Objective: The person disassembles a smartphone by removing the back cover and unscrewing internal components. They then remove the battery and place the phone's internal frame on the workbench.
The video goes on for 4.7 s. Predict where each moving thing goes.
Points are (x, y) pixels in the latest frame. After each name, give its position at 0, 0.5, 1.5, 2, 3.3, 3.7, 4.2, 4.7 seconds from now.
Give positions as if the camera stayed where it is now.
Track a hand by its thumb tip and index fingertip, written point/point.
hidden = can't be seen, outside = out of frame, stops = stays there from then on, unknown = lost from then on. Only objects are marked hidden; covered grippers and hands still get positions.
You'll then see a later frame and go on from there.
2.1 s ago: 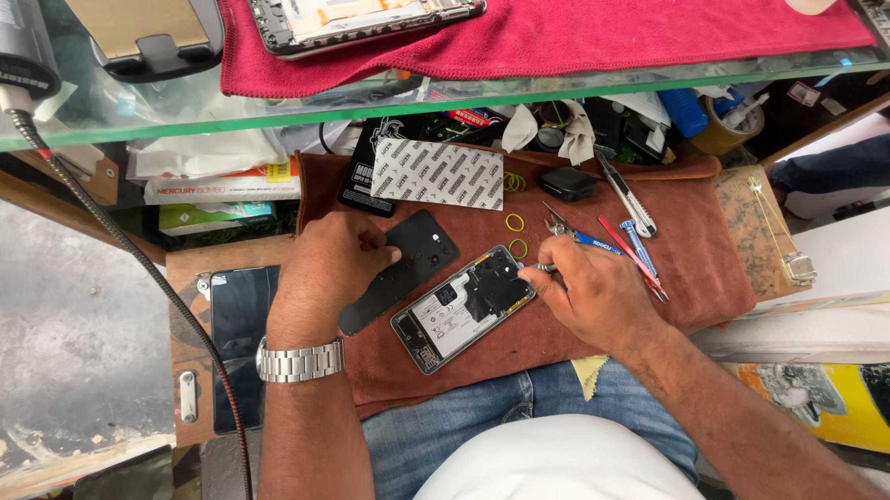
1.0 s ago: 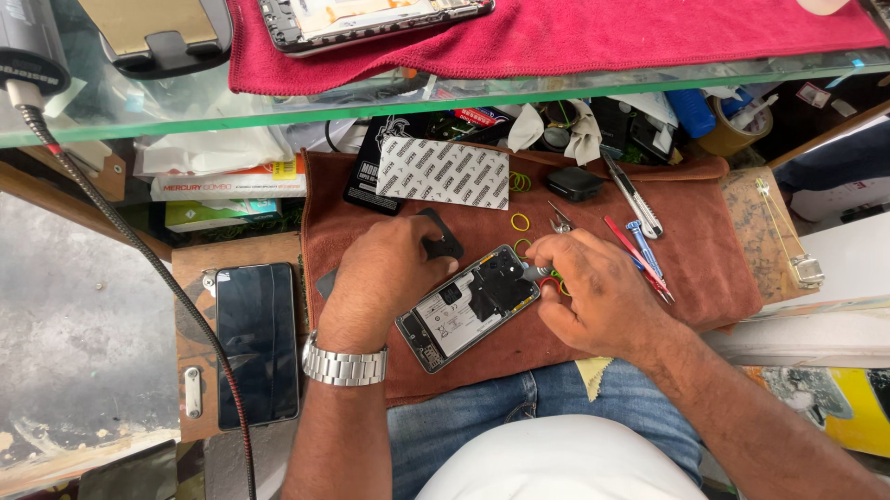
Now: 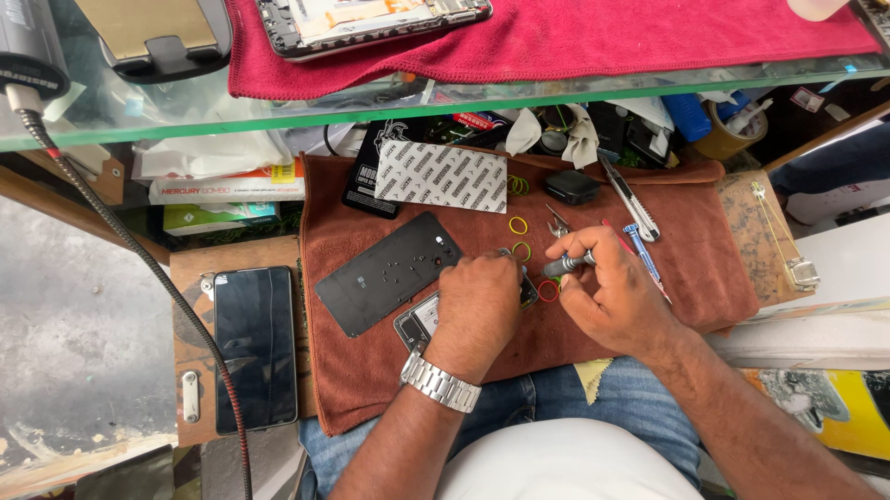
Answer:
silver precision screwdriver: (560, 265) (554, 263) (538, 251) (530, 251) (531, 255) (537, 260) (543, 240) (537, 240)
left hand: (507, 290)/(506, 281) (526, 283)/(507, 274) (372, 267)/(356, 230) (363, 231)/(352, 227) (469, 265)/(464, 258) (506, 291)/(505, 277) (397, 250)/(397, 251) (377, 266)/(373, 247)
right hand: (570, 280)/(572, 253) (561, 275)/(570, 249) (525, 258)/(538, 246) (520, 260)/(536, 246) (536, 264)/(534, 238) (551, 274)/(543, 246) (537, 239)/(553, 224) (518, 248)/(545, 235)

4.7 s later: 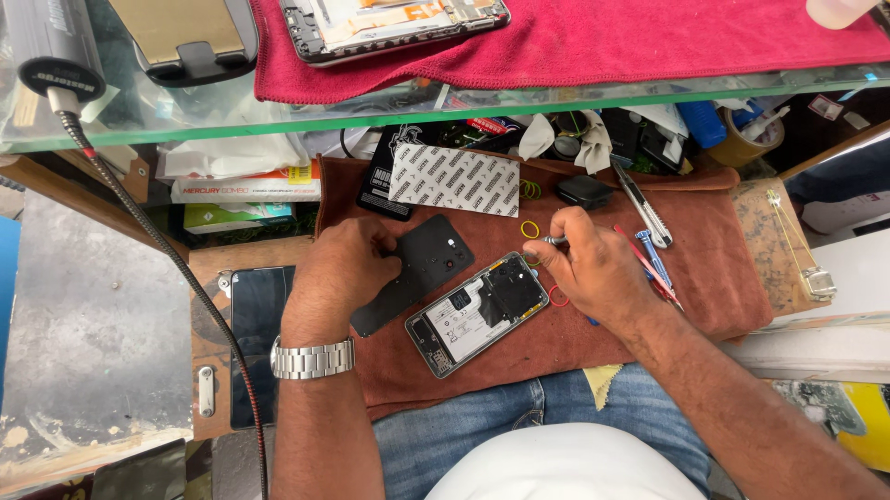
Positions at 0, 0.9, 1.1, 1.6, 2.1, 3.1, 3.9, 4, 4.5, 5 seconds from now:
silver precision screwdriver: (552, 242) (530, 244) (531, 242) (535, 247) (550, 238) (519, 253) (527, 249) (526, 251) (535, 257) (584, 239)
left hand: (393, 265)/(389, 246) (490, 300)/(481, 268) (490, 301)/(479, 270) (490, 302)/(481, 274) (488, 271)/(481, 265) (454, 279)/(436, 256) (475, 304)/(466, 274) (473, 303)/(466, 273) (485, 293)/(487, 267) (466, 260)/(460, 257)
right hand: (533, 249)/(560, 237) (555, 261)/(536, 226) (537, 252)/(537, 228) (549, 258)/(541, 231) (548, 250)/(559, 221) (536, 267)/(515, 244) (521, 262)/(530, 237) (541, 265)/(530, 234) (562, 280)/(544, 245) (580, 239)/(600, 222)

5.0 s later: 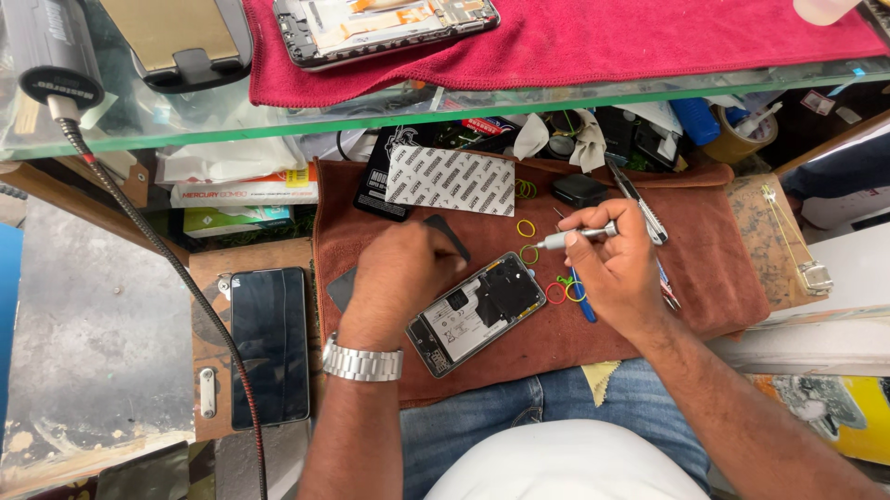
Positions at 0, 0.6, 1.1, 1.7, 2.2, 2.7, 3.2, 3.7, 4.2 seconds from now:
opened smartphone with pale green frame: (476, 314) (475, 314) (485, 333) (548, 240) (506, 251) (510, 255) (506, 258) (489, 263) (433, 254)
left hand: (459, 263)/(453, 261) (402, 231)/(390, 232) (428, 237)/(408, 218) (487, 209)/(493, 213) (475, 209)/(521, 200) (519, 217)/(515, 233) (494, 208)/(504, 243) (451, 208)/(505, 233) (384, 211)/(444, 204)
right hand: (570, 239)/(589, 222) (529, 316)/(520, 259) (518, 352)/(506, 295) (568, 271)/(571, 249) (565, 304)/(580, 260) (532, 334)/(526, 289) (563, 341)/(542, 324) (617, 298)/(601, 273) (627, 281)/(626, 264)

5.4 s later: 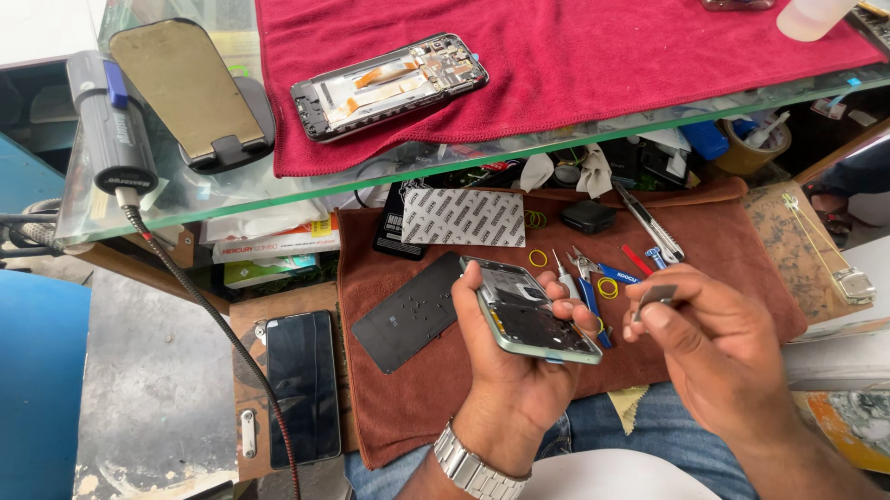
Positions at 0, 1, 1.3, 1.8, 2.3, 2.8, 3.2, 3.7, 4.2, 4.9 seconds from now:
opened smartphone with pale green frame: (528, 310) (618, 337) (616, 332) (611, 331) (608, 324) (601, 327) (597, 316) (512, 284) (505, 298) (464, 295)
thin metal pry tool: (654, 297) (748, 356) (705, 362) (680, 352) (682, 357) (658, 346) (643, 328) hidden hidden hidden
small QR code sticker: hidden hidden hidden hidden hidden hidden hidden (588, 290) (594, 317) (582, 307)
left hand: (470, 266)/(541, 283) (647, 350)/(592, 280) (647, 341)/(588, 278) (627, 323)/(581, 275) (622, 323)/(577, 272) (636, 335)/(581, 277) (620, 341)/(579, 271) (542, 316)/(533, 233) (525, 323)/(557, 248) (473, 345)/(481, 237)
right hand: (657, 317)/(636, 295) (779, 405)/(752, 377) (718, 390)/(709, 355) (696, 372)/(700, 347) (671, 372)/(691, 351) (669, 376)/(663, 353) (670, 337)/(652, 335) (605, 305)/(600, 298) (589, 317)/(595, 322) (590, 303)/(588, 311)

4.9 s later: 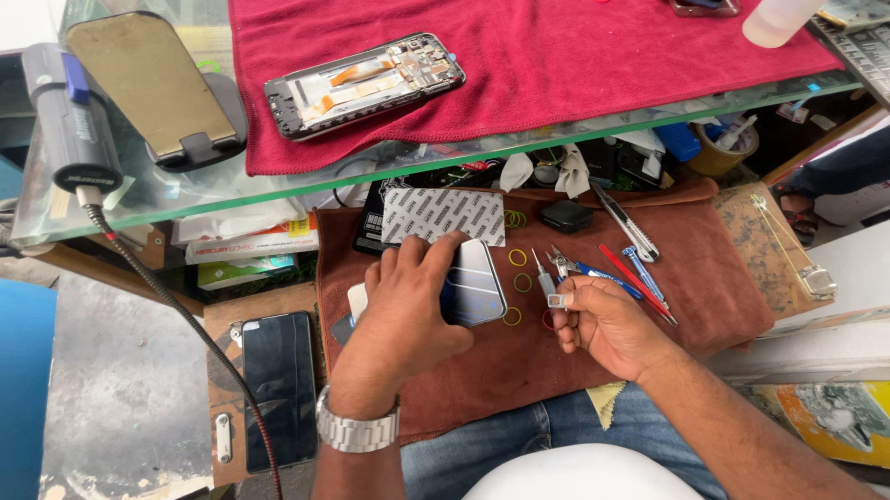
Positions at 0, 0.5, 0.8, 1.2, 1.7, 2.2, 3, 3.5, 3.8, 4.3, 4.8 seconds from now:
opened smartphone with pale green frame: (442, 289) (312, 285) (345, 284) (457, 292) (541, 313) (578, 330) (597, 343) (607, 341) (610, 338) (542, 316) (516, 306)
thin metal pry tool: hidden (589, 285) (589, 285) (606, 279) (613, 273) (688, 268) (727, 300) (743, 307) (766, 298) (776, 213) hidden
black charging circuit board with LED: (865, 58) (865, 58) (865, 58) (865, 58) (865, 58) (865, 58) (865, 58) (865, 58) (865, 58) (865, 58) outside
small QR code sticker: (558, 300) (440, 300) hidden hidden hidden (474, 286) (474, 286) (474, 286) (474, 286) hidden hidden
left hand: (452, 339)/(459, 231) (289, 300)/(328, 181) (241, 262)/(371, 184) (384, 222)/(449, 225) (560, 280)/(559, 265) (606, 315)/(615, 289) (623, 341)/(631, 312) (647, 354)/(640, 322) (651, 345)/(653, 310) (568, 300)/(564, 272) (524, 275)/(518, 253)
right hand: (567, 296)/(565, 303) (467, 297)/(464, 301) (514, 301)/(507, 302) (605, 297)/(610, 277) (607, 290)/(608, 272) (684, 277)/(663, 265) (693, 327)/(675, 312) (686, 336)/(683, 323) (674, 328)/(696, 316) (727, 239)/(727, 228) outside/(885, 41)

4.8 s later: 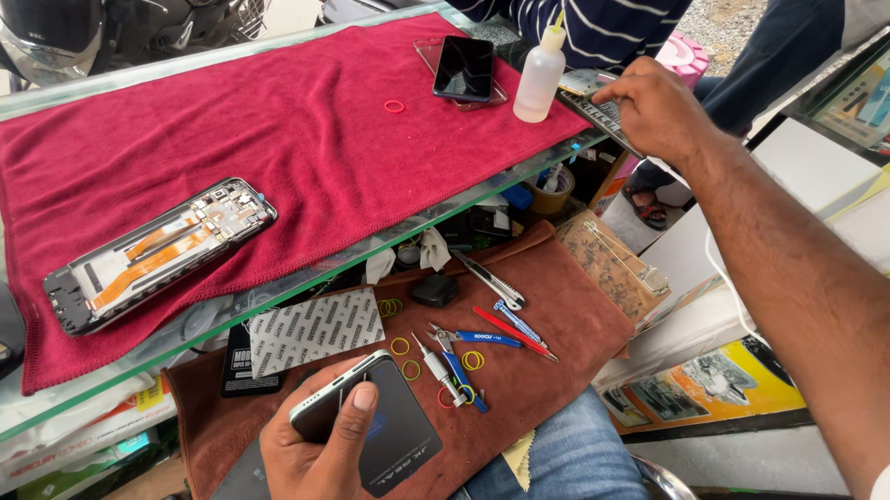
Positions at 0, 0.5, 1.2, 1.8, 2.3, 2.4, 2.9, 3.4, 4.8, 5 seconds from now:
opened smartphone with pale green frame: (373, 421) (376, 417) (387, 415) (381, 413) (380, 410) (379, 410) (376, 410) (391, 446) stops
thin metal pry tool: hidden hidden hidden hidden hidden hidden hidden (478, 303) (459, 412) (460, 414)
black charging circuit board with LED: (612, 117) (605, 117) (605, 115) (618, 118) (613, 112) (613, 112) (607, 119) (606, 142) stops
left hand: (370, 388)/(364, 364) (378, 382)/(375, 363) (392, 378)/(390, 360) (383, 376)/(382, 358) (381, 373)/(381, 358) (381, 371)/(380, 356) (377, 373)/(378, 353) (384, 415)/(395, 386) (370, 425)/(381, 394) (392, 422)/(397, 389)
right hand: (626, 100)/(597, 101) (621, 107)/(582, 105) (613, 107)/(582, 108) (612, 87)/(607, 80) (604, 137)/(600, 82) (604, 140)/(600, 83) (592, 142)/(591, 84) (507, 321)/(502, 286) (474, 431)/(464, 408) (471, 429)/(473, 409)

